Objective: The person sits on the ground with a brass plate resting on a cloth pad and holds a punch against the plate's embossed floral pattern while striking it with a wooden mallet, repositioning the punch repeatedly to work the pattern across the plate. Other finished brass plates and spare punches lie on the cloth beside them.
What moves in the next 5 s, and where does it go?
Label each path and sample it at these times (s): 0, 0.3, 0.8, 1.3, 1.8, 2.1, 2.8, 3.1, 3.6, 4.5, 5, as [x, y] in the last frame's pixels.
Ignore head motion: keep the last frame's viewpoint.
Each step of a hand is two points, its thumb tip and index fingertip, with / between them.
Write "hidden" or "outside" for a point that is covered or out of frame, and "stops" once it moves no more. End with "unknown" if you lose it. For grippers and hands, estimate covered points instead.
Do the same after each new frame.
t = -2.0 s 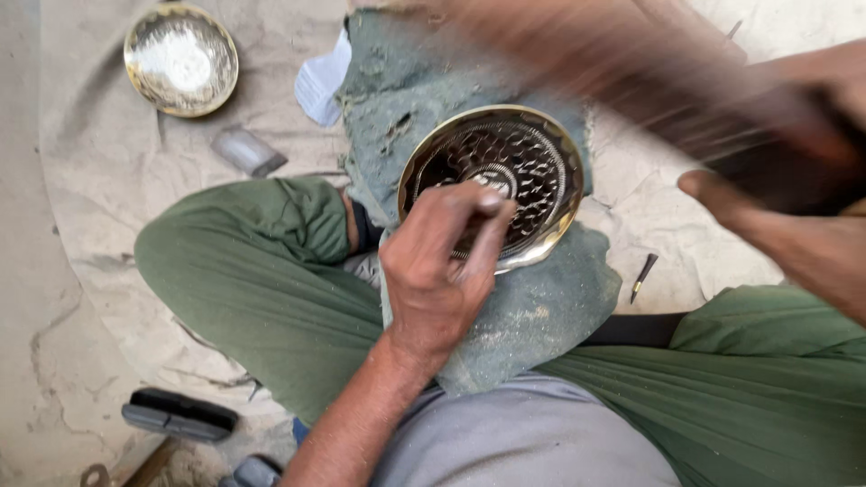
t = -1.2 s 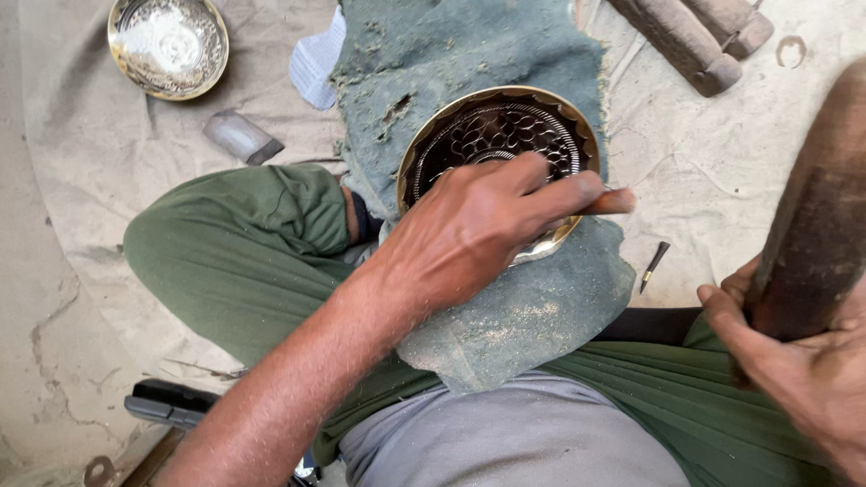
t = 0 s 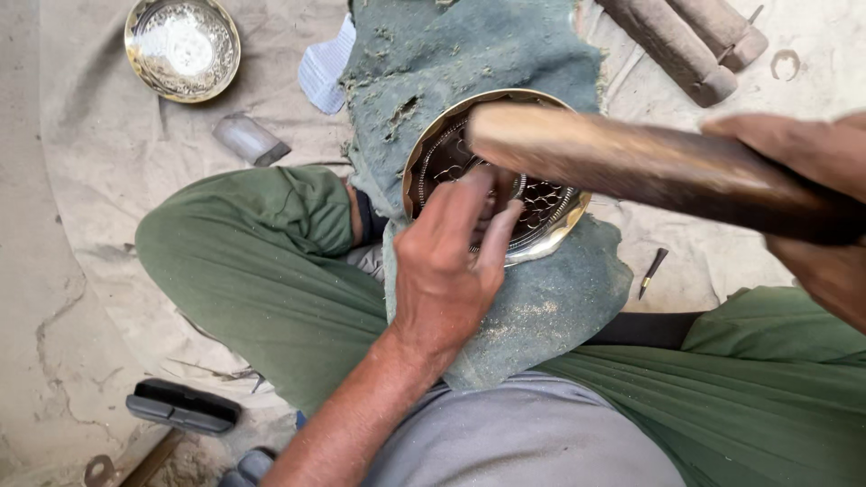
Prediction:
wooden mallet: [670, 169] [604, 62] [810, 249] [798, 299] [679, 348] [750, 328] [689, 104] [605, 95] [647, 54] [624, 389] [624, 389]
rusty cylindrical punch: [501, 187] [476, 193] [559, 192] [585, 192] [596, 246] [593, 238] [507, 182] [471, 194] [459, 207] [501, 331] [498, 327]
large embossed brass plate: [498, 177] [498, 177] [498, 177] [498, 177] [498, 177] [498, 177] [498, 177] [498, 177] [498, 177] [490, 186] [510, 163]
left hand: [513, 209]/[497, 167] [503, 206]/[473, 178] [544, 223]/[556, 171] [559, 226]/[588, 185] [598, 249]/[582, 234] [583, 238]/[587, 225] [511, 216]/[497, 171] [497, 216]/[467, 191] [494, 218]/[458, 232] [516, 320]/[489, 271] [515, 319]/[486, 271]
right hand: [736, 209]/[722, 141] [754, 155]/[673, 112] [739, 224]/[772, 154] [687, 347]/[713, 323] [658, 401]/[689, 363] [671, 381]/[701, 347] [709, 214]/[716, 180] [647, 158]/[625, 101] [687, 162]/[658, 84] [570, 172]/[584, 143] [592, 154]/[588, 112]

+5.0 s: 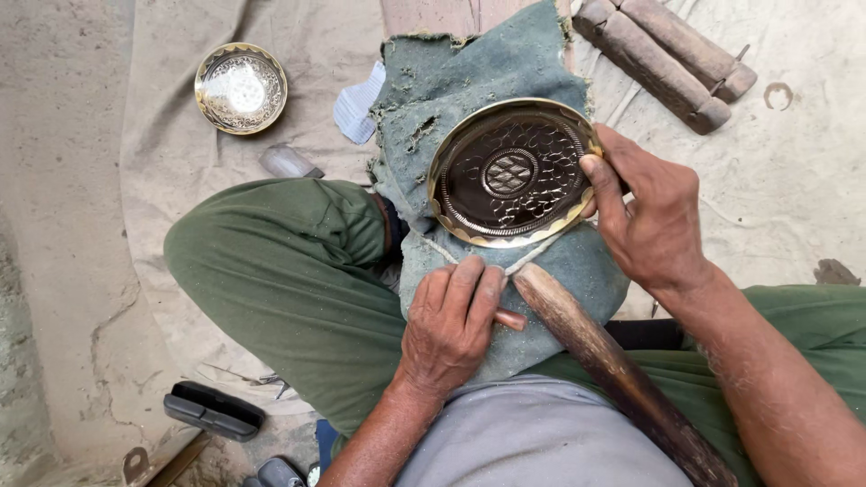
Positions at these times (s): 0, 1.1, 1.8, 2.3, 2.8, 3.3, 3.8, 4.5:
wooden mallet: [622, 376] [594, 361] [721, 264] [647, 258] [649, 195] [566, 134] [549, 99] [562, 46]
rusty cylindrical punch: [505, 318] [528, 196] [579, 219] [578, 226] [516, 194] [476, 201] [469, 207] [473, 209]
left hand: [521, 312]/[494, 267] [526, 235]/[522, 192] [556, 217]/[586, 205] [550, 216]/[593, 211] [515, 220]/[508, 174] [499, 214]/[475, 207] [499, 214]/[470, 212] [503, 217]/[476, 214]
right hand: [583, 163]/[578, 128] [609, 413]/[624, 382] [637, 315]/[660, 313] [634, 310]/[662, 288] [691, 239]/[686, 185] [624, 154]/[602, 85] [643, 145]/[627, 89] [614, 128]/[586, 66]

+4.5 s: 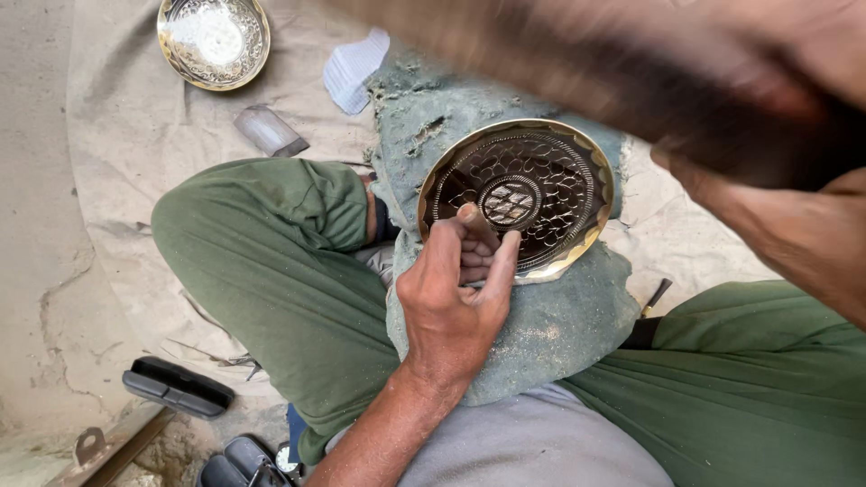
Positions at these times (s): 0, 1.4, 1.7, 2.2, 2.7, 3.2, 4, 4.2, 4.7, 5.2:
wooden mallet: [629, 68] [732, 308] [654, 282] [667, 227] [677, 138] [627, 124] [677, 184] [758, 174] [698, 206] [709, 177]
rusty cylindrical punch: [478, 226] [597, 276] [585, 248] [528, 216] [474, 215] [467, 219] [477, 211] [484, 215] [453, 230] hidden
left hand: [511, 238]/[481, 233] [576, 265]/[600, 259] [537, 240]/[586, 231] [519, 242]/[524, 193] [504, 229]/[472, 196] [502, 231]/[467, 210] [508, 230]/[487, 191] [516, 249]/[487, 205] [490, 235]/[481, 220] outside/[200, 25]
right hand: [659, 162]/[640, 82] [620, 341]/[641, 342] [630, 361]/[658, 346] [691, 262]/[695, 196] [716, 227]/[718, 144] [694, 188]/[693, 92] [795, 252]/[739, 233] [685, 242]/[725, 197] [642, 190]/[681, 164] [623, 188]/[672, 151]

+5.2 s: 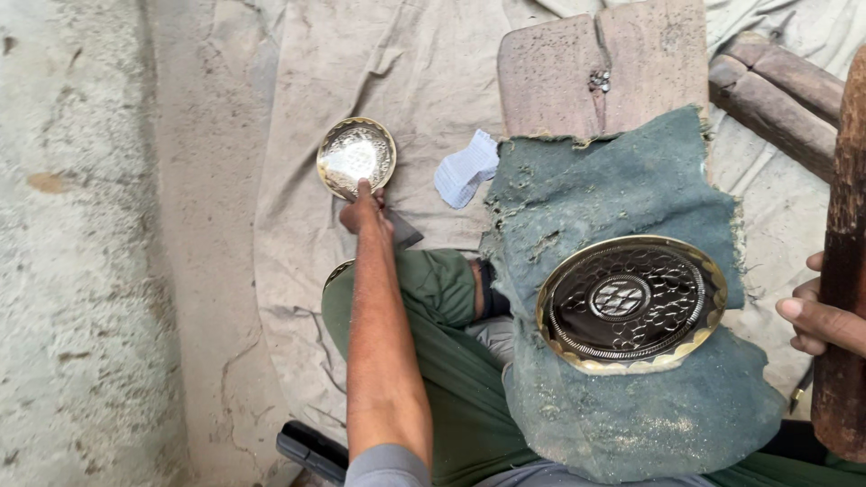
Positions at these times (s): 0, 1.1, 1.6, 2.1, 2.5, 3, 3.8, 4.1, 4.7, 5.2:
wooden mallet: [847, 257] hidden hidden hidden outside [865, 265] [757, 277] [692, 249] outside outside
rusty cylindrical punch: hidden hidden [489, 387] [547, 375] [567, 320] [626, 313] [595, 306] [597, 308] [670, 314] [694, 320]
left hand: [352, 149]/[355, 164] [344, 157]/[360, 156] [505, 353]/[503, 342] [536, 404]/[532, 366] [598, 348]/[579, 313] [635, 334]/[631, 301] [620, 319]/[590, 288] [621, 317]/[594, 292] [651, 339]/[666, 297] [666, 340]/[696, 304]
right hand: [743, 271]/[795, 229] [706, 283]/[745, 244] unknown

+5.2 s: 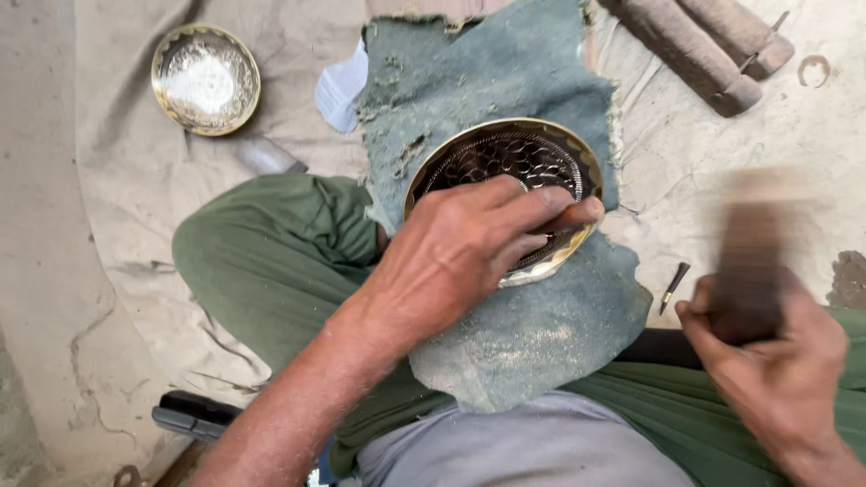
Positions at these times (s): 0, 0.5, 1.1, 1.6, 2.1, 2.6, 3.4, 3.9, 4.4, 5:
wooden mallet: [751, 264] [729, 297] [663, 286] [667, 228] [652, 194] [694, 276] [670, 246] [786, 157] [633, 139] [693, 243]
rusty cylindrical punch: [571, 216] [590, 241] [589, 256] [529, 210] [499, 205] [590, 243] [564, 217] [460, 208] [485, 201] [551, 209]
left hand: [545, 243]/[571, 196] [578, 247]/[598, 229] [557, 239]/[586, 237] [518, 236]/[521, 187] [509, 226]/[492, 181] [584, 251]/[584, 229] [511, 222]/[551, 197] [491, 215]/[458, 187] [504, 220]/[477, 188] [530, 237]/[544, 190]
right hand: [708, 305]/[731, 289] [633, 349]/[657, 330] [628, 338]/[662, 327] [694, 294]/[719, 253] [707, 276]/[730, 223] [625, 351]/[656, 329] [674, 324]/[693, 309] [706, 275]/[719, 229] [721, 241]/[744, 179] [717, 311]/[742, 277]

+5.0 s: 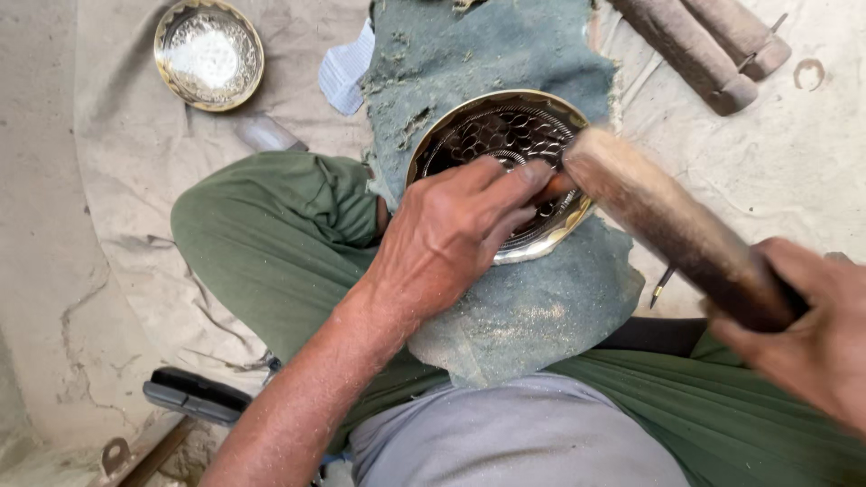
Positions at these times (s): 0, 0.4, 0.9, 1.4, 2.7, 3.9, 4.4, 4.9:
wooden mallet: [683, 233] [797, 268] [813, 110] [672, 236] [605, 119] [815, 256] [806, 273] [789, 224]
rusty cylindrical punch: [551, 188] [510, 168] [481, 176] [553, 195] [514, 263] [565, 195] [620, 214] [600, 200]
left hand: [530, 215]/[546, 169] [518, 196]/[519, 148] [504, 190]/[483, 153] [530, 208]/[550, 171] [488, 288]/[492, 247] [550, 233]/[563, 173] [580, 237]/[644, 189] [572, 227]/[623, 182]
right hand: [704, 298]/[729, 266] [695, 310]/[725, 290] [747, 212]/[764, 160] [718, 294]/[736, 262] [585, 213]/[619, 181] [693, 312]/[737, 261] [726, 301]/[743, 297] [752, 296]/[766, 270]

